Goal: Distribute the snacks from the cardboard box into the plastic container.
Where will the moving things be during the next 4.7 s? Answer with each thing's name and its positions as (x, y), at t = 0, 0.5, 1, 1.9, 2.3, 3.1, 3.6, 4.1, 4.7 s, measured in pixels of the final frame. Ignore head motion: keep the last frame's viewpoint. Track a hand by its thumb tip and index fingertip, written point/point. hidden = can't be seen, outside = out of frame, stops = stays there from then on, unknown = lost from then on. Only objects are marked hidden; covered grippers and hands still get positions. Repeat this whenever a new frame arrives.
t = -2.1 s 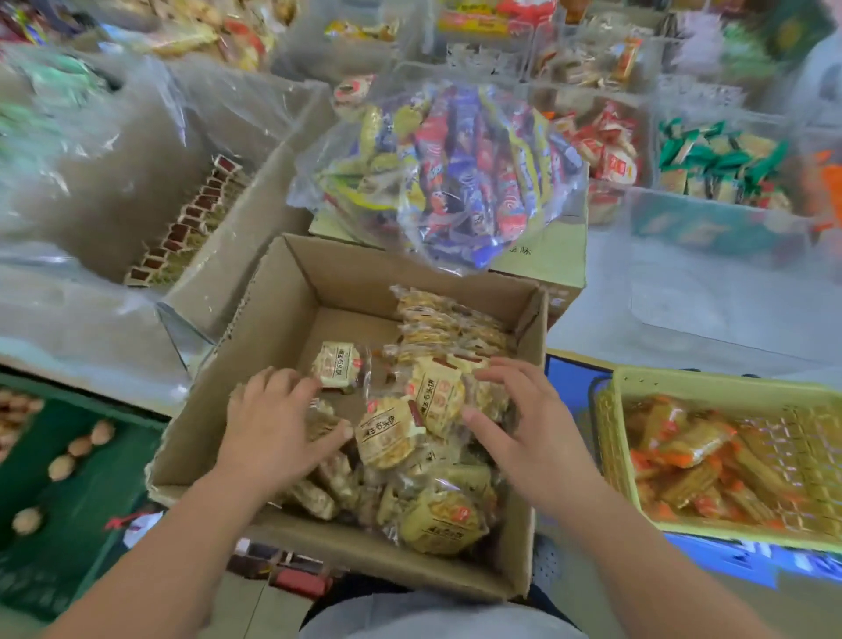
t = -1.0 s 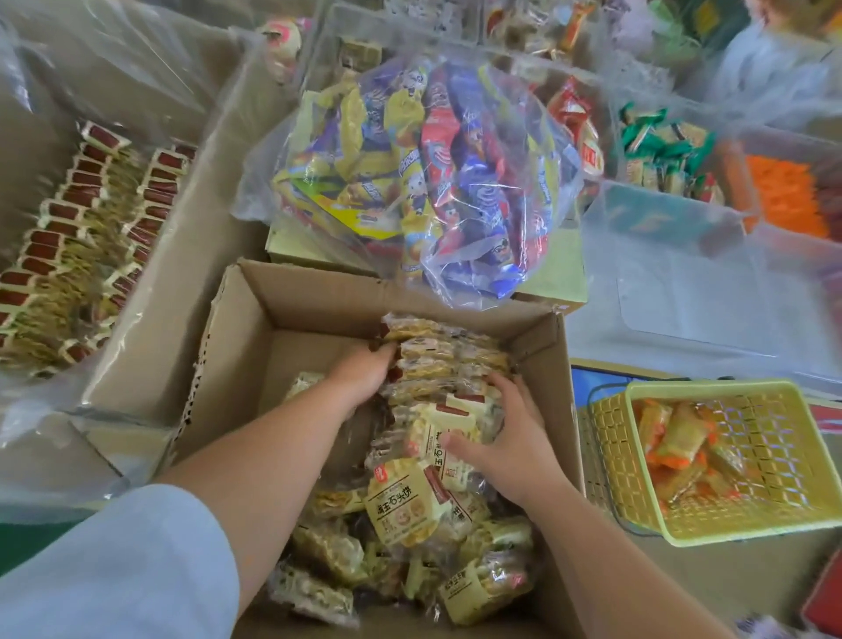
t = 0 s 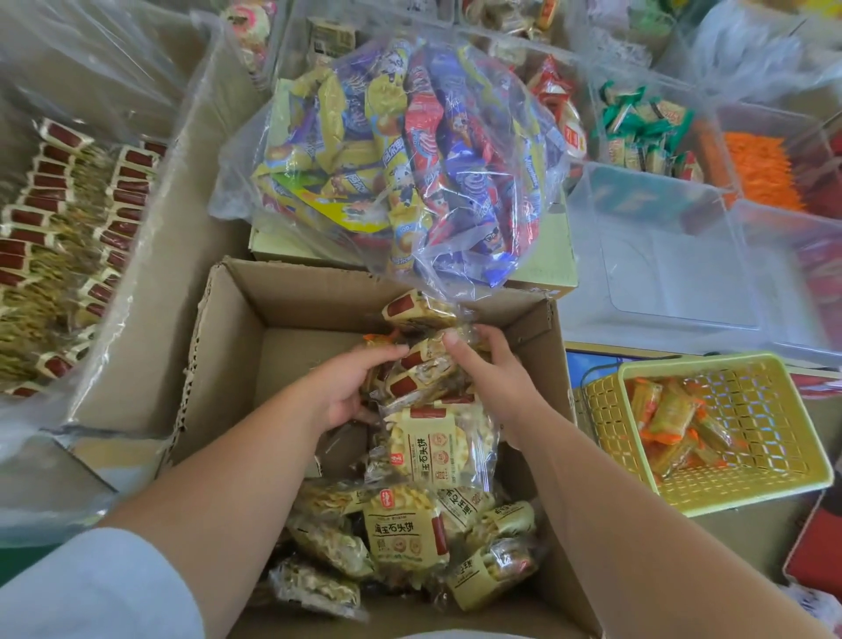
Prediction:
orange-ended wrapped snack: (378, 341) (238, 362) (218, 393) (291, 505) (349, 556) (380, 538) (347, 572) (347, 565) (344, 564)
stack of yellow biscuit packets: (424, 362) (322, 407) (291, 436) (279, 459) stops
yellow biscuit packet: hidden hidden hidden (389, 479) (359, 422) (451, 432) stops
left hand: (414, 352)/(409, 355) (316, 379)/(296, 358) (279, 405)/(242, 375) (302, 518)/(284, 484) (368, 574)/(344, 539) (391, 553)/(401, 492) (366, 579)/(374, 527) (366, 575)/(372, 517) (361, 580)/(368, 525)
right hand: (445, 335)/(467, 322) (364, 382)/(368, 360) (338, 464)/(360, 401) (402, 480)/(485, 390) (389, 393)/(422, 357) (417, 461)/(403, 464) (427, 474)/(384, 436) (431, 493)/(412, 442) (436, 517)/(451, 505)

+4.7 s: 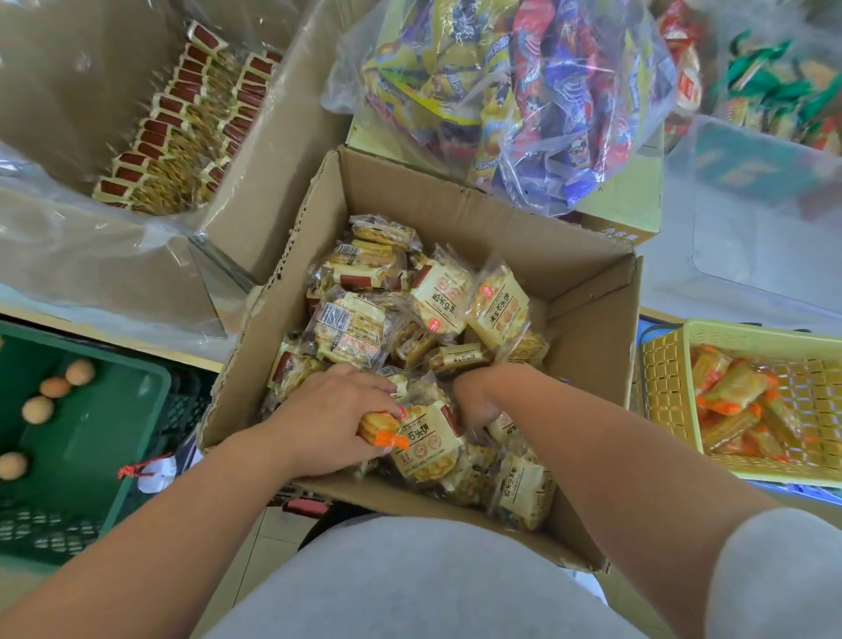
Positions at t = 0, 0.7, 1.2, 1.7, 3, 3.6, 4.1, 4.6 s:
orange-ended wrapped snack: (383, 431) (386, 418) (386, 411) (391, 388) (738, 398) hidden hidden hidden
bunch of orange-ended wrapped snacks: hidden (448, 401) (445, 382) (474, 319) (815, 412) hidden hidden hidden
left hand: (396, 446)/(408, 408) (399, 440)/(388, 417) (401, 428)/(395, 405) (410, 404)/(408, 382) (745, 434)/(726, 379) (533, 441)/(467, 357) (427, 478)/(452, 407) (412, 465)/(447, 399)
right hand: (469, 427)/(484, 420) (467, 433)/(452, 424) (437, 392)/(437, 417) (472, 315)/(459, 324) (821, 439)/(825, 414) (687, 441)/(668, 374) (530, 508)/(478, 389) (497, 497)/(463, 410)

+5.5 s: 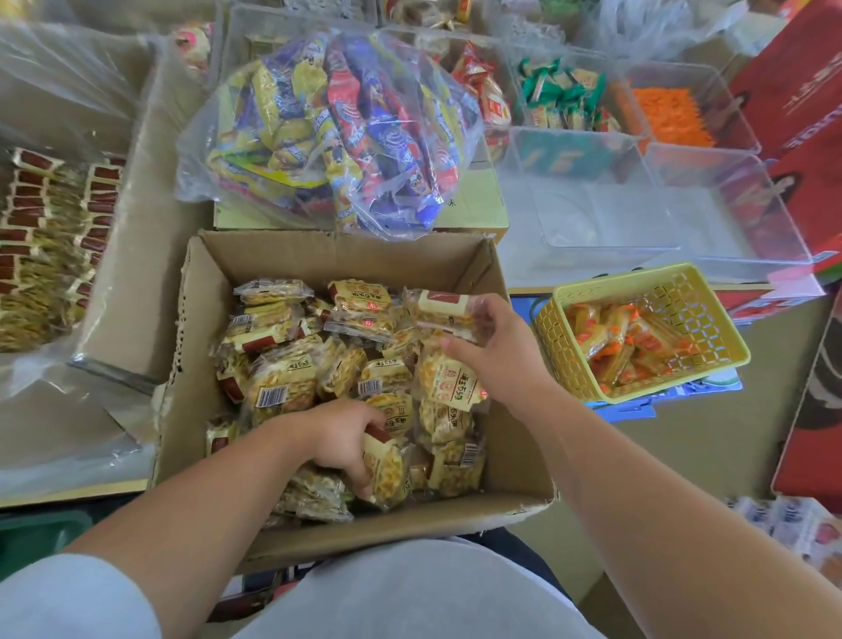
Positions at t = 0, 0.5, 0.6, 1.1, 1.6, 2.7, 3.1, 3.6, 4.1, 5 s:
orange-ended wrapped snack: hidden hidden hidden hidden hidden (446, 435) (474, 394) (483, 392) (499, 385) (594, 344)
yellow biscuit packet: (445, 310) (424, 284) (424, 293) hidden hidden hidden hidden hidden hidden hidden
handful of yellow biscuit packets: (384, 469) (356, 349) (332, 317) (250, 332) (273, 395) (356, 379) (382, 380) (406, 471) (402, 471) (452, 444)
left hand: (372, 498)/(379, 447) (361, 388)/(344, 346) (347, 358)/(323, 322) (287, 357)/(253, 327) (297, 419)/(262, 388) (368, 395)/(360, 339) (384, 413)/(392, 322) (398, 478)/(432, 432) (394, 485)/(426, 436) (462, 469)/(449, 432)
right hand: (440, 338)/(462, 317) (416, 304)/(443, 263) (421, 310)/(445, 264) (398, 466)/(398, 453) (395, 478)/(390, 469) (453, 426)/(448, 405) (491, 405)/(495, 385) (500, 401)/(503, 380) (518, 390)/(512, 370) (609, 351)/(606, 335)

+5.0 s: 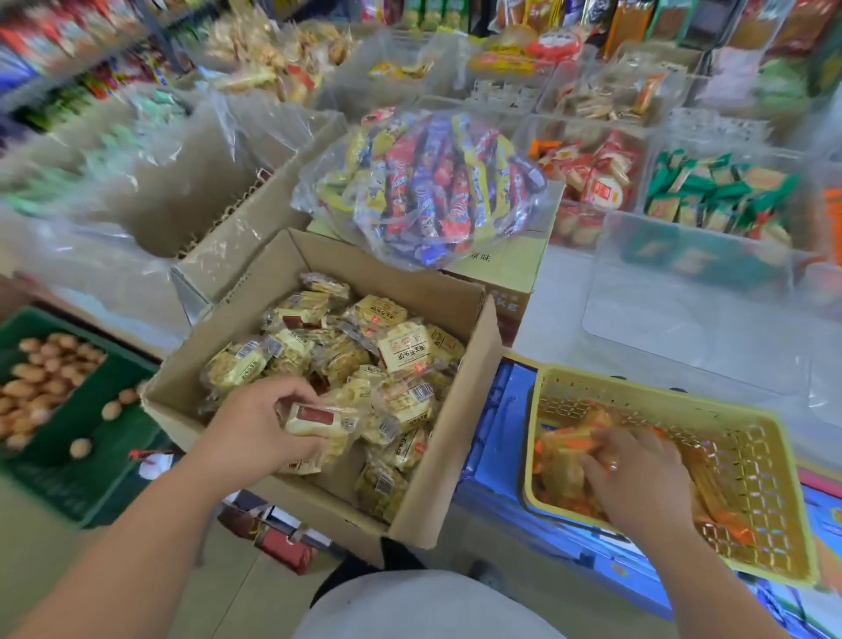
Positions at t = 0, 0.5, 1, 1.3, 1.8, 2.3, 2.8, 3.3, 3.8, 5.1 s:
handful of yellow biscuit packets: (322, 424) (374, 390) (452, 392) (499, 392) (579, 375) (633, 363) (592, 356) (578, 362) (573, 363) (560, 359)
yellow biscuit packet: hidden (428, 333) (505, 339) (573, 336) (632, 345) (690, 377) (673, 296) (599, 341) (606, 341) (613, 343)
left hand: (323, 452)/(320, 411) (361, 390)/(384, 348) (460, 381)/(455, 342) (498, 373)/(482, 347) (593, 348)/(559, 340) (656, 352)/(610, 314) (593, 344)/(569, 320) (581, 351)/(550, 330) (578, 351)/(540, 333) (534, 354)/(540, 342)
right hand: (585, 461)/(595, 444) (456, 381)/(463, 349) (510, 353)/(501, 344) (583, 344)/(567, 328) (651, 384)/(659, 330) (691, 358)/(654, 332) (694, 291)/(705, 285) (619, 336)/(621, 335) (620, 332)/(618, 340) (653, 287)/(647, 286)

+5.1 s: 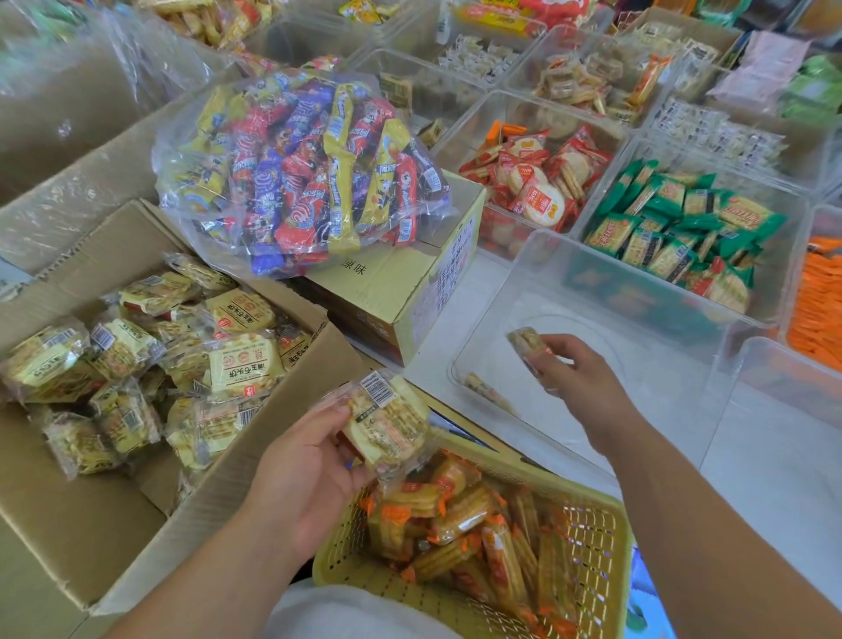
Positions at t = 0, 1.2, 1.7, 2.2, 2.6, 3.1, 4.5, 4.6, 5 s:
handful of yellow biscuit packets: (383, 420) (445, 453) (452, 411) (476, 393) (563, 362) (501, 371) hidden hidden hidden
yellow biscuit packet: (531, 353) (498, 380) stops
handful of yellow biscuit packets: hidden (212, 425) (212, 425) (212, 425) (212, 425) (212, 425) (212, 425) (215, 430) (242, 427)
left hand: (347, 411)/(368, 393) (427, 457)/(443, 457) (404, 410)/(403, 376) (464, 417)/(464, 387) (500, 376)/(479, 346) (485, 420)/(458, 358) (174, 436)/(165, 400) (187, 412)/(177, 384) (232, 417)/(229, 399)
right hand: (525, 347)/(527, 340) (444, 410)/(426, 409) (479, 420)/(473, 400) (458, 465)/(466, 396) (555, 375)/(553, 347) (511, 365)/(506, 354) (181, 469)/(210, 441) (178, 470)/(211, 442) (188, 458)/(213, 436)

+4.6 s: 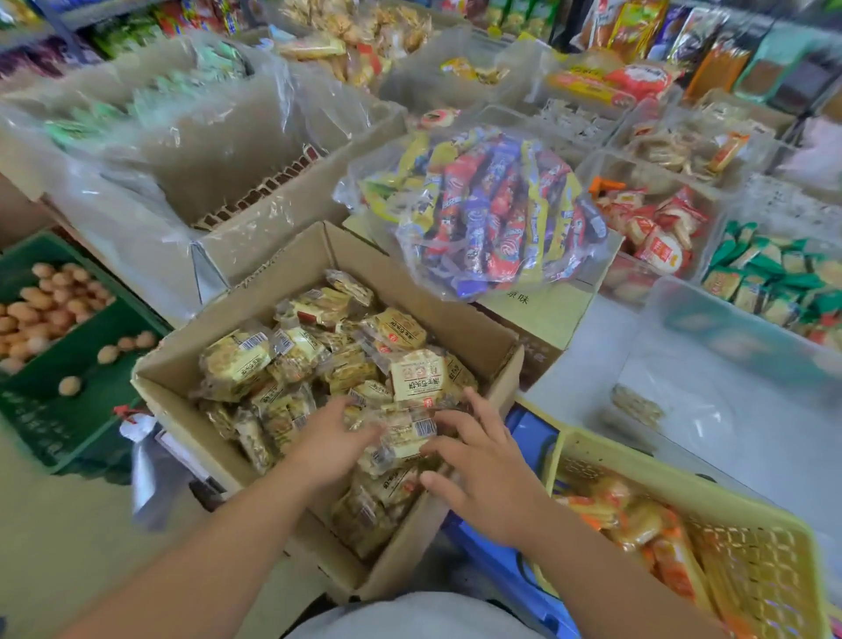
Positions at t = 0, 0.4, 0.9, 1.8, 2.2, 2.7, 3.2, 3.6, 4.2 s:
handful of yellow biscuit packets: (397, 437) (406, 437) (390, 435) (269, 387) (274, 390) (401, 374) (599, 390) (626, 377) (607, 384)
yellow biscuit packet: (420, 375) (420, 375) (420, 375) (394, 417) (383, 401) (575, 421) (746, 428) (690, 377) (634, 386)
left hand: (386, 418)/(356, 392) (419, 426)/(384, 410) (387, 445)/(384, 394) (285, 401)/(211, 327) (287, 401)/(210, 329) (415, 400)/(337, 308) (618, 412)/(546, 320) (653, 391)/(575, 314) (630, 394)/(554, 328)
right hand: (422, 469)/(421, 447) (418, 459)/(418, 441) (419, 456)/(414, 424) (420, 430)/(408, 362) (381, 424)/(394, 408) (587, 417)/(590, 414) (717, 456)/(741, 418) (684, 380)/(687, 374) (630, 387)/(626, 377)

